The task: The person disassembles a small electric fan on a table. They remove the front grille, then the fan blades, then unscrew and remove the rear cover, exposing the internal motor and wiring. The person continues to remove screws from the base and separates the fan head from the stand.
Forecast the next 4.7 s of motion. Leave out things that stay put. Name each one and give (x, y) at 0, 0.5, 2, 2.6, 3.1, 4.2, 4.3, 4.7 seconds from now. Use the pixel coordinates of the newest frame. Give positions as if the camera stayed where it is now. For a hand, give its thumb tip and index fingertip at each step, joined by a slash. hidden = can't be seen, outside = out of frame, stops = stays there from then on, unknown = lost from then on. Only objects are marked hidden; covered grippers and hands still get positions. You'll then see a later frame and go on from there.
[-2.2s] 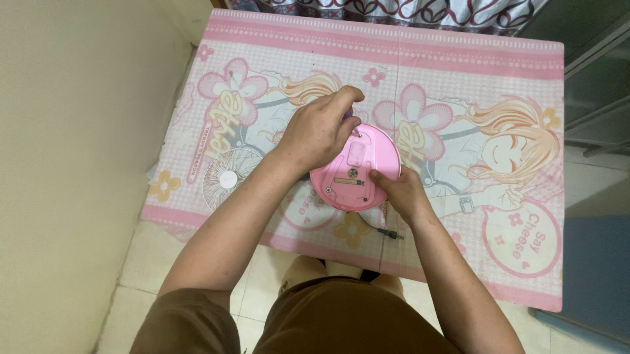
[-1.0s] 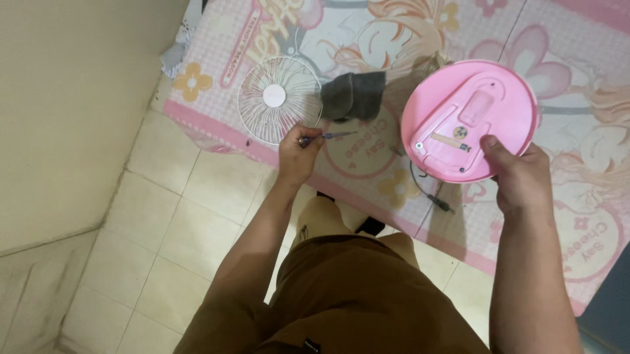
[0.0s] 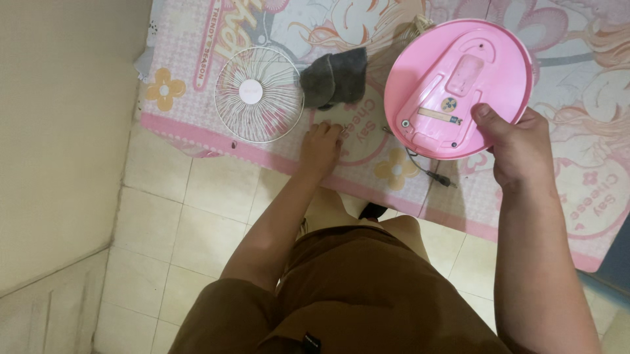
purple screwdriver: hidden hidden (363, 194) (394, 174) (461, 165) (477, 170) (479, 168) (489, 174)
small dark screw: (454, 145) (450, 146) (452, 145) (455, 148) (504, 160) (508, 166) (507, 163) (516, 173)
left hand: (338, 141)/(341, 131) (339, 141)/(344, 130) (353, 170)/(361, 170) (385, 191)/(387, 169) (456, 175)/(459, 157) (473, 178)/(468, 171) (475, 174)/(469, 169) (483, 179)/(481, 170)
right hand: (480, 108)/(480, 101) (476, 109)/(477, 102) (479, 109)/(474, 103) (482, 112)/(475, 109) (487, 107)/(472, 111) (491, 113)/(471, 116) (487, 121)/(472, 118) (476, 131)/(469, 128)

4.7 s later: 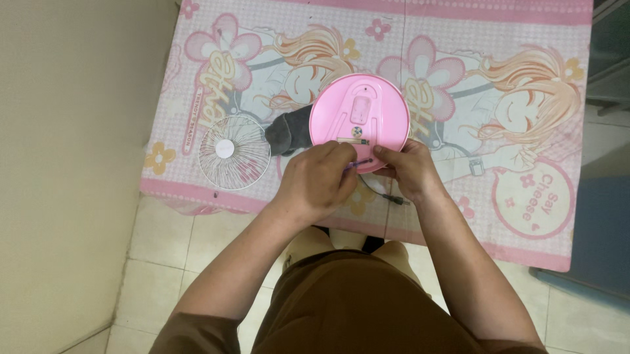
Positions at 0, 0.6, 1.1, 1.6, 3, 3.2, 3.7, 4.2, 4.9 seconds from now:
purple screwdriver: (354, 164) (361, 162) (366, 160) (366, 162) (357, 154) (354, 151) (359, 156) stops
small dark screw: (371, 160) (377, 166) (382, 171) (378, 174) (370, 165) stops
left hand: (353, 169)/(347, 163) (374, 166)/(358, 162) (374, 169)/(375, 157) (364, 162)/(362, 150) (352, 157)/(352, 145) (358, 156)/(349, 142) (362, 161)/(356, 150) (359, 152)/(358, 142) (362, 164)/(366, 148)

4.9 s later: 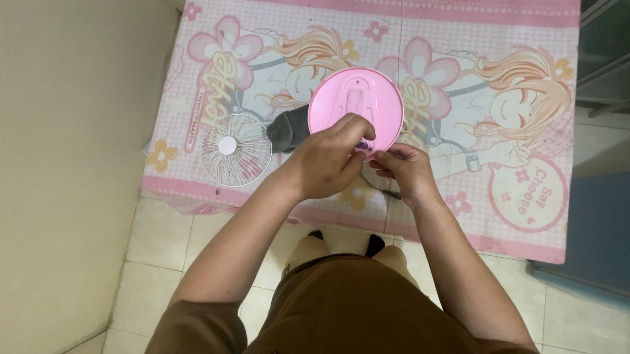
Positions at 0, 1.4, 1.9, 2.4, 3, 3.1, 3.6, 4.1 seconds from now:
left hand: (363, 151)/(367, 135) (361, 146)/(358, 132) (355, 145)/(356, 129) (358, 146)/(358, 135) (360, 150)/(362, 131) (357, 151)/(365, 133) (358, 149)/(360, 138) (348, 145)/(355, 131)

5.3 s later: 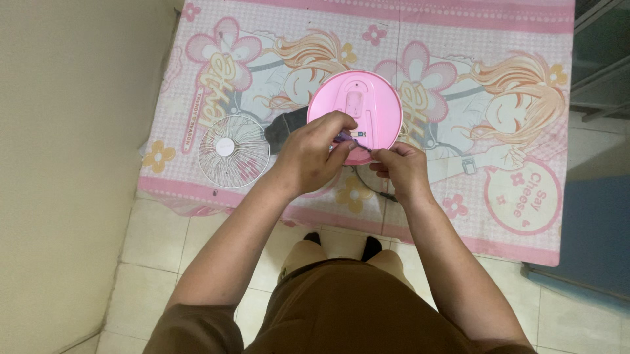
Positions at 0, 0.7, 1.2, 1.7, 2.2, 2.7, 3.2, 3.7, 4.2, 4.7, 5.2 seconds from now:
purple screwdriver: (346, 139) (297, 165) (301, 162) (302, 164) hidden hidden hidden (273, 159) (278, 151) (305, 149) (312, 153)
left hand: (352, 144)/(352, 125) (362, 152)/(363, 144) (367, 154)/(366, 153) (365, 154)/(363, 149) (333, 142)/(332, 139) (295, 168)/(294, 165) (298, 174)/(298, 171) (280, 162)/(276, 154) (280, 155)/(275, 143) (308, 154)/(306, 141) (314, 160)/(315, 148)

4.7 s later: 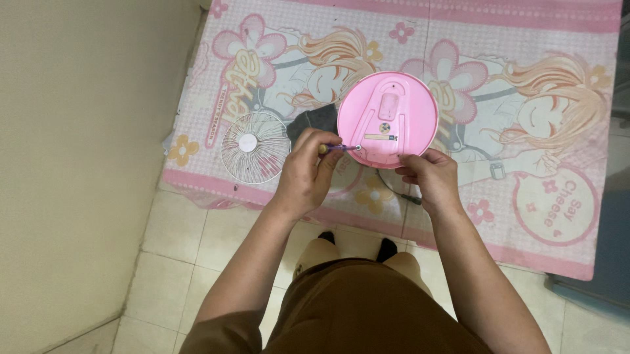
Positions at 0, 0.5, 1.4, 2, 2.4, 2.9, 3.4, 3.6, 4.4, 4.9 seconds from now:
purple screwdriver: (337, 148) (344, 152) (357, 149) stops
left hand: (339, 153)/(338, 140) (345, 159)/(348, 147) (358, 148)/(347, 142) (351, 157)/(348, 155) (352, 157)/(348, 152) (356, 156)/(355, 148) (358, 155)/(356, 148) (360, 153)/(351, 148) (356, 155)/(358, 143) (357, 154)/(358, 141)

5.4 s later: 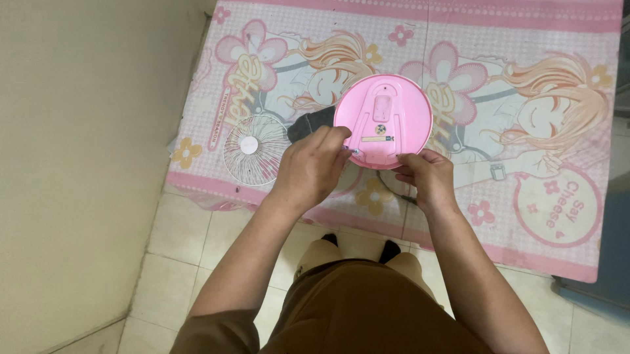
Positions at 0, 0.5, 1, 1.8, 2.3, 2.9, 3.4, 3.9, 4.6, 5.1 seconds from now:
purple screwdriver: (346, 148) (347, 148) (345, 149) (347, 148) (344, 149) (349, 151) (346, 149) (343, 149) (295, 180) (343, 158)
left hand: (347, 153)/(346, 138) (346, 152)/(347, 135) (343, 156)/(347, 135) (349, 154)/(349, 133) (341, 155)/(343, 139) (345, 155)/(346, 143) (348, 153)/(346, 136) (346, 152)/(345, 134) (353, 155)/(351, 147) (354, 158)/(352, 153)

